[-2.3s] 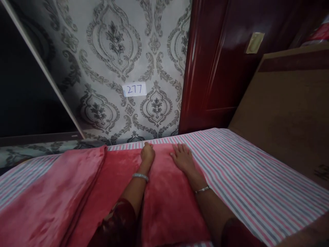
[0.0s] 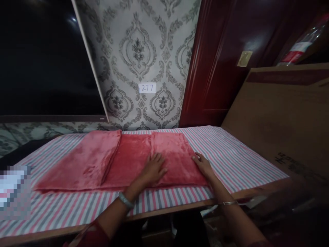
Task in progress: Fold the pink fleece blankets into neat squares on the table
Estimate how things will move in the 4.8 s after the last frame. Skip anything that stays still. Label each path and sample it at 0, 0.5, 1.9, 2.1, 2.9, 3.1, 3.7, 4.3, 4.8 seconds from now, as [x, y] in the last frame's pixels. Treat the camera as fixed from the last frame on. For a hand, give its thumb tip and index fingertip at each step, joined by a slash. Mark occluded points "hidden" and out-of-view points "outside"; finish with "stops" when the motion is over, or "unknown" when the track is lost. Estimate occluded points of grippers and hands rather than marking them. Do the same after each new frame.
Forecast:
pink fleece blanket: [131, 159] [131, 161] [155, 157] [156, 166] [154, 155] [155, 155] [161, 163] stops
left hand: [167, 171]/[166, 158] [152, 184]/[163, 174] [163, 180]/[166, 170] [136, 176]/[133, 162] [121, 187]/[127, 181] [124, 184]/[129, 177] [142, 186]/[147, 177] [121, 155]/[118, 145] [122, 160]/[120, 151]
right hand: [193, 156]/[195, 153] [190, 157]/[186, 160] [208, 150]/[210, 147] [198, 146]/[199, 139] [125, 145]/[127, 140] unknown

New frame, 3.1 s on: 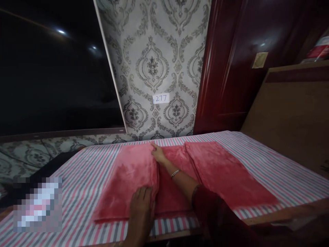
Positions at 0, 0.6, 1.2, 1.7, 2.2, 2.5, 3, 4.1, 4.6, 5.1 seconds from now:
pink fleece blanket: [177, 165] [182, 173] [186, 171] stops
left hand: [149, 197]/[153, 189] [166, 199]/[170, 189] [142, 165]/[137, 155] [142, 170]/[139, 161] [142, 171]/[138, 162] [140, 170]/[136, 162] [158, 202]/[156, 185] [145, 163]/[143, 155] [145, 163]/[143, 155] [140, 179]/[139, 167]

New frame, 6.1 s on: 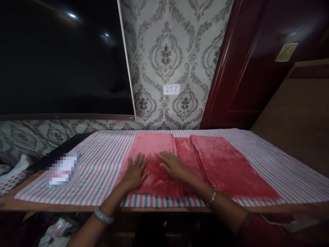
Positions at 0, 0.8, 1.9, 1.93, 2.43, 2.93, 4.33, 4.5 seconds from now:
left hand: [148, 172]/[149, 159] [144, 165]/[141, 155] [142, 133]/[140, 135] [142, 133]/[140, 134] [149, 147]/[146, 140] [152, 146]/[149, 139] [197, 132]/[195, 134] unknown
right hand: [161, 165]/[157, 156] [155, 141]/[154, 136] [154, 140]/[155, 136] [154, 140]/[156, 136] [155, 140]/[159, 135] [165, 162]/[166, 153] [224, 179]/[216, 161] [210, 178]/[201, 162]

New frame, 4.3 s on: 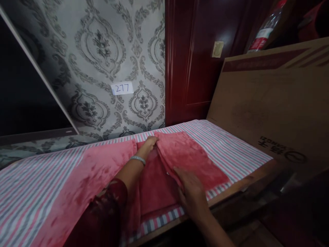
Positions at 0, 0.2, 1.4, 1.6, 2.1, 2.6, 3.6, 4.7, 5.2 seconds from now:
pink fleece blanket: [152, 175] [144, 175] [143, 176] [144, 178] [145, 170] [145, 166] [145, 173] [146, 162] [146, 172]
right hand: [182, 186]/[171, 169] [169, 191]/[156, 176] [163, 193]/[160, 184] [203, 178]/[197, 178] [220, 193]/[212, 191] [219, 184]/[214, 173] [223, 182]/[220, 178] [221, 185]/[218, 180] [226, 173]/[226, 158]

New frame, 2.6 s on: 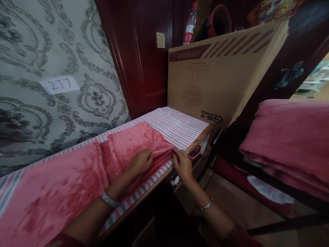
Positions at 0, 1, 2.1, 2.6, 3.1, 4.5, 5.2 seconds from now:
pink fleece blanket: [112, 165] [115, 172] [115, 161] [115, 170] [115, 170] [115, 170] [110, 172]
left hand: [152, 155]/[152, 160] [148, 142]/[149, 140] [144, 124]/[144, 126] [140, 123]/[138, 120] [136, 139]/[131, 134] [96, 178]/[93, 166] [101, 153]/[100, 147]
right hand: [176, 155]/[172, 149] [178, 153]/[176, 151] [179, 156]/[176, 153] [177, 145]/[175, 134] [159, 158]/[158, 148] [104, 202]/[99, 183] [100, 206]/[93, 199]

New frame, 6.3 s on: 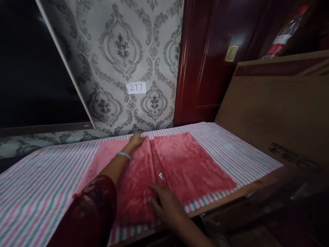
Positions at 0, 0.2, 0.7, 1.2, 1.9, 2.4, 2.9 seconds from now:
left hand: [145, 137]/[143, 134] [145, 140]/[145, 135] [149, 147]/[149, 141] [162, 145]/[158, 145] [170, 147]/[168, 140] [171, 146]/[167, 140] [118, 154]/[115, 148]
right hand: [151, 199]/[146, 187] [144, 196]/[144, 176] [142, 209]/[138, 191] [173, 196]/[167, 184] [162, 192]/[159, 174] [162, 192]/[159, 174] [164, 189]/[160, 177]

